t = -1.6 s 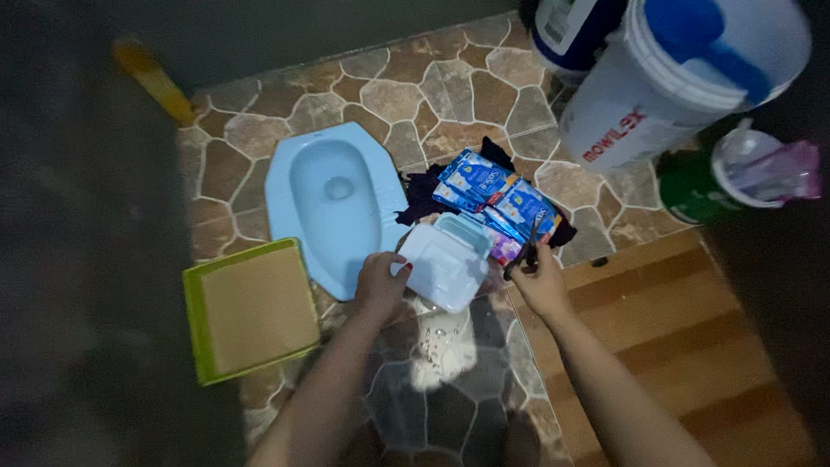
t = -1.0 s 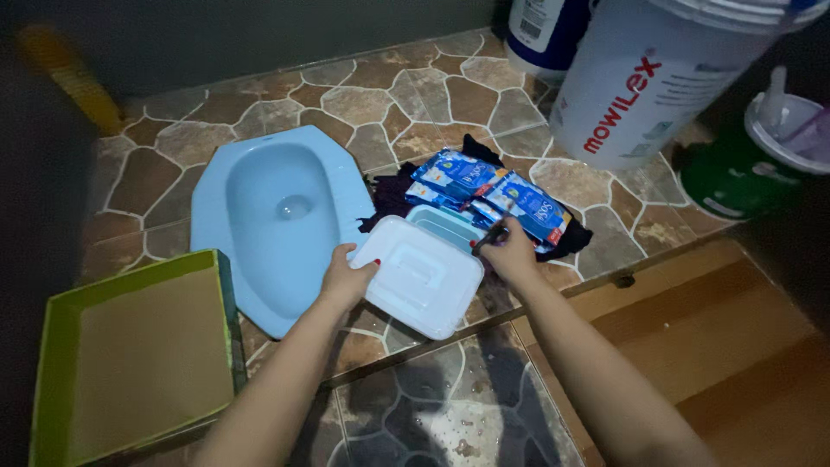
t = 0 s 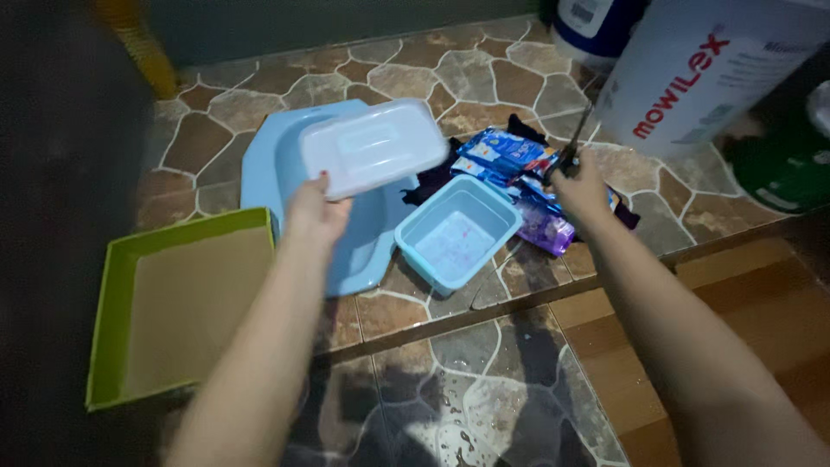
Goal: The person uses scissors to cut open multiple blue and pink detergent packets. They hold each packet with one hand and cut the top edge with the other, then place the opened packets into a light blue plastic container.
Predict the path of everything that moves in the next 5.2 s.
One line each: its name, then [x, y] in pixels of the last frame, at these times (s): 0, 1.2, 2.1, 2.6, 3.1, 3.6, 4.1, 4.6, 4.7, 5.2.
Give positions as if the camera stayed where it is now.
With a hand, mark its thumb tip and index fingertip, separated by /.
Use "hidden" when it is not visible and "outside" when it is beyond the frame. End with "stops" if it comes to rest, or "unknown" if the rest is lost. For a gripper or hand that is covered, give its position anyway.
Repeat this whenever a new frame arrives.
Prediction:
black scissors: [569, 153] [714, 241] [643, 186] [579, 209] [591, 196] [610, 171] [657, 133] [602, 175] [586, 191] [567, 173]
translucent white lid: [375, 148] [695, 211] [654, 184] stops
light blue plastic container: [458, 233] [443, 250] [433, 223] [472, 235] [451, 241] [445, 243] [445, 252] stops
purple Rapika pouch: [545, 227] [545, 227] [545, 227] [545, 227] [545, 227] [528, 197] [560, 158] [510, 158] [502, 155] [498, 177]
left hand: [324, 170]/[331, 162] [506, 205]/[510, 209] [535, 205]/[527, 207] [463, 170]/[456, 173] [422, 208]/[418, 204] [410, 216]/[401, 212] [459, 158]/[432, 187] [479, 144]/[473, 135] [476, 148]/[464, 129] [485, 141]/[488, 129]
right hand: [550, 169]/[562, 156] [727, 240]/[732, 245] [616, 212]/[640, 199] [559, 228]/[587, 217] [571, 214]/[581, 203] [576, 193]/[572, 183] [611, 157]/[626, 138] [566, 192]/[589, 181] [557, 200]/[578, 185] [541, 191]/[544, 164]

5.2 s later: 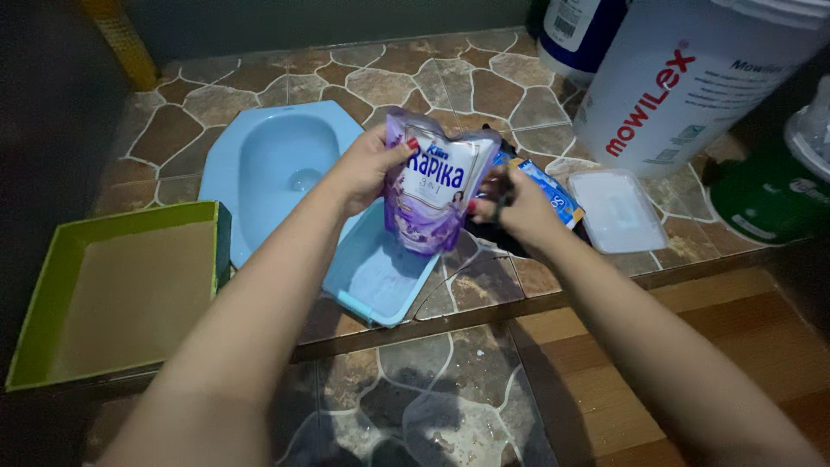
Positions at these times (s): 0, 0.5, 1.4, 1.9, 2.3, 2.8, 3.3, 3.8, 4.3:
black scissors: [501, 185] [458, 206] [462, 210] [548, 213] [554, 202] [561, 234] [659, 211] [691, 200] [657, 257]
purple Rapika pouch: [432, 184] [409, 208] [407, 225] [400, 221] stops
strip of blue SoSoft sachets: [538, 188] [538, 188] [538, 188] [538, 188] [538, 188] [490, 179] [496, 179] [546, 188] [593, 221]
left hand: [415, 147]/[422, 136] [385, 175]/[392, 171] [409, 168]/[411, 159] [489, 211]/[499, 197] [510, 262]/[508, 257] [494, 197]/[496, 200] [500, 192]/[495, 196] [548, 168]/[530, 174] [599, 316]/[611, 286]
right hand: [471, 202]/[480, 175] [458, 224]/[452, 191] [454, 227]/[460, 205] [534, 233]/[547, 209] [556, 219]/[562, 203] [558, 248]/[564, 233] [627, 217]/[629, 218] [673, 186]/[651, 199] [641, 266]/[633, 259]

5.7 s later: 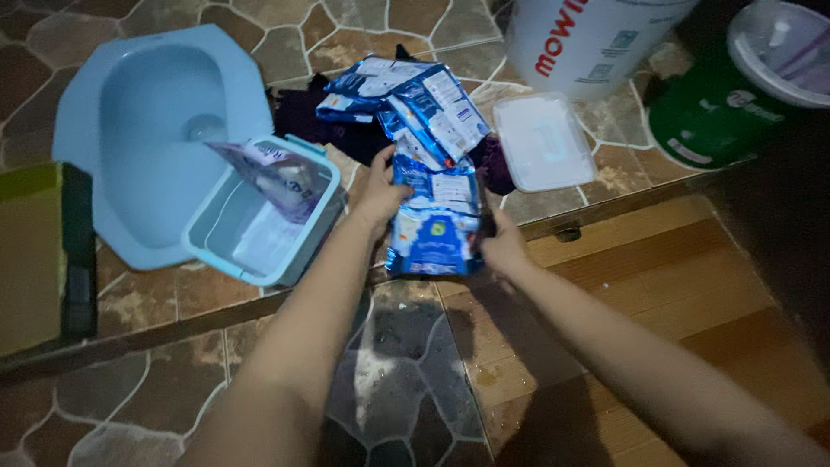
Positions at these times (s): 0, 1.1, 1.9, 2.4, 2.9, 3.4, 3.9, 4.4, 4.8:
black scissors: [488, 221] [571, 268] [533, 277] [519, 274] [516, 267] [515, 269] [506, 269] stops
strip of blue SoSoft sachets: [421, 162] [451, 204] [434, 216] [430, 217] [426, 214] [424, 217] stops
left hand: [412, 193]/[394, 148] [462, 308]/[475, 293] [425, 290]/[428, 281] [423, 296]/[429, 277] [412, 286]/[415, 267] [413, 288]/[416, 265] [414, 291]/[418, 269] [416, 292]/[419, 269] [423, 294]/[428, 270]
right hand: [475, 239]/[473, 219] [576, 290]/[550, 261] [540, 295]/[518, 290] [533, 292]/[503, 284] [528, 289]/[495, 282] [531, 291]/[503, 283] [520, 291]/[495, 284] [510, 292]/[490, 284] [513, 290]/[506, 286]

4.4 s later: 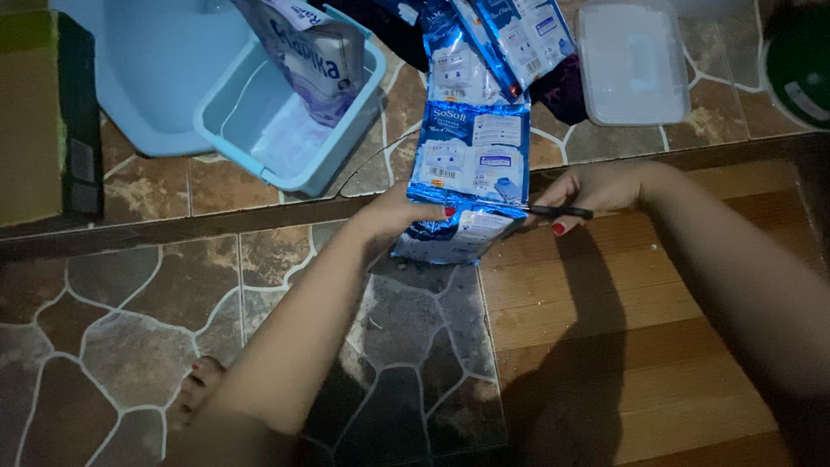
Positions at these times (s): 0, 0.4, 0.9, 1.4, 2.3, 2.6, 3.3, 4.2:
black scissors: [545, 210] [547, 209] [551, 194] [543, 201] [521, 204] [514, 197] [496, 182] [539, 159]
strip of blue SoSoft sachets: [473, 127] [481, 128] [478, 122] [481, 125] [473, 127] [471, 123] [466, 108] [476, 88]
left hand: [448, 217]/[455, 193] [457, 221]/[465, 195] [451, 205]/[454, 191] [460, 212]/[462, 201] [454, 217]/[458, 208] [440, 209]/[444, 208] [430, 186]/[413, 146] [475, 167]/[450, 104]
right hand: [555, 235]/[530, 224] [558, 234]/[548, 228] [574, 215]/[564, 212] [555, 224]/[560, 214] [531, 230]/[531, 223] [527, 224]/[517, 219] [506, 206]/[496, 205] [549, 193]/[530, 187]

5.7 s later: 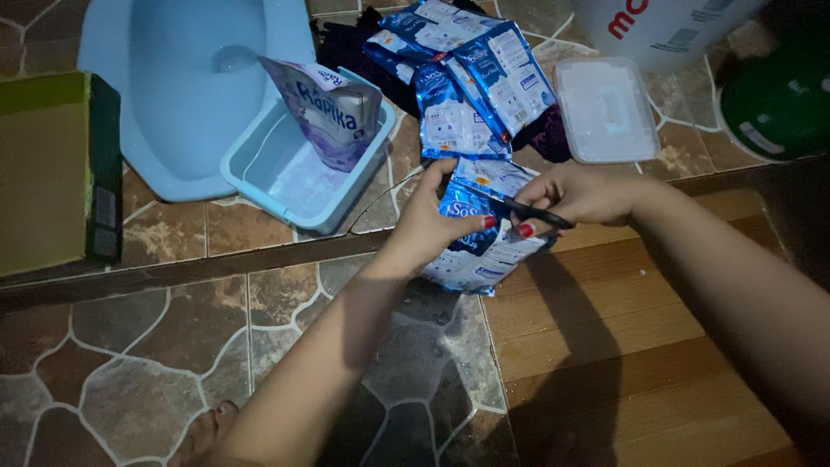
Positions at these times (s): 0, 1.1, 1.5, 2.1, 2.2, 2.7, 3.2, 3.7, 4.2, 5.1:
black scissors: [521, 210] [588, 116] [551, 182] [674, 3] outside [646, 151] [588, 179] [691, 220] [646, 216] [620, 200]
strip of blue SoSoft sachets: [467, 136] [462, 116] [462, 125] [524, 58] outside [518, 142] [490, 142] [476, 143] [475, 147] [471, 150]
single blue SoSoft sachet: hidden [460, 258] [429, 288] [468, 301] stops
left hand: [490, 224]/[465, 166] [453, 243]/[455, 221] [433, 271]/[433, 262] [423, 131]/[454, 140] [429, 96]/[471, 110] [455, 109]/[492, 97] [473, 171]/[471, 117] [449, 172]/[440, 89] [447, 177]/[448, 101] [436, 180]/[440, 114]
right hand: [524, 236]/[518, 235] [569, 138]/[565, 138] [514, 205]/[545, 182] [617, 47]/[644, 18] outside [592, 213]/[617, 175] [565, 220]/[558, 192] [679, 263]/[666, 227] [645, 261]/[630, 230] [624, 245]/[601, 226]

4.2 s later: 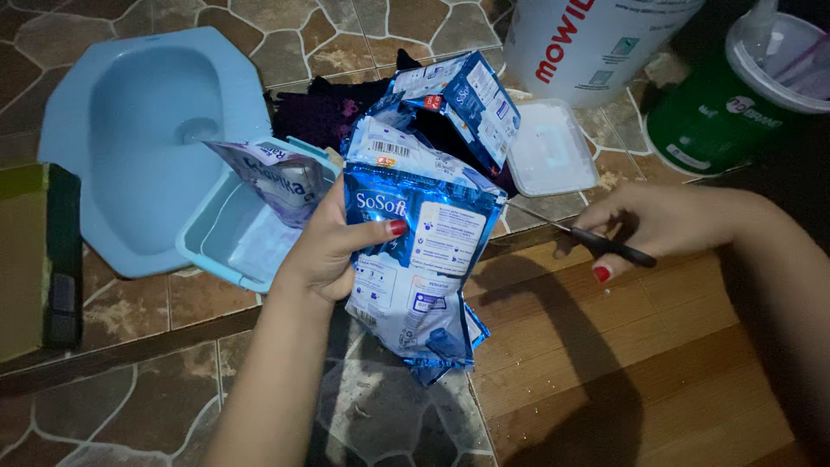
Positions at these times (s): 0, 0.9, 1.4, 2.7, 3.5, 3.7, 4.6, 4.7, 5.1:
black scissors: [590, 240] [562, 229] [569, 223] [551, 222] [541, 215] [541, 216] [542, 222] [541, 222] [533, 223]
strip of blue SoSoft sachets: [425, 197] [423, 200] [429, 200] [438, 201] [442, 201] [442, 202] [449, 206] stops
left hand: [399, 231]/[393, 161] [389, 234]/[389, 172] [409, 238]/[402, 170] [422, 242]/[416, 184] [434, 244]/[427, 187] [431, 244]/[428, 186] [448, 254]/[445, 197] [447, 253]/[444, 197] [453, 254]/[452, 203]
right hand: [595, 282]/[580, 254] [572, 271]/[552, 254] [573, 266]/[549, 242] [558, 261]/[542, 245] [546, 259]/[542, 239] [546, 258]/[537, 240] [544, 266]/[525, 240] [546, 265]/[530, 244] [533, 265]/[521, 245]

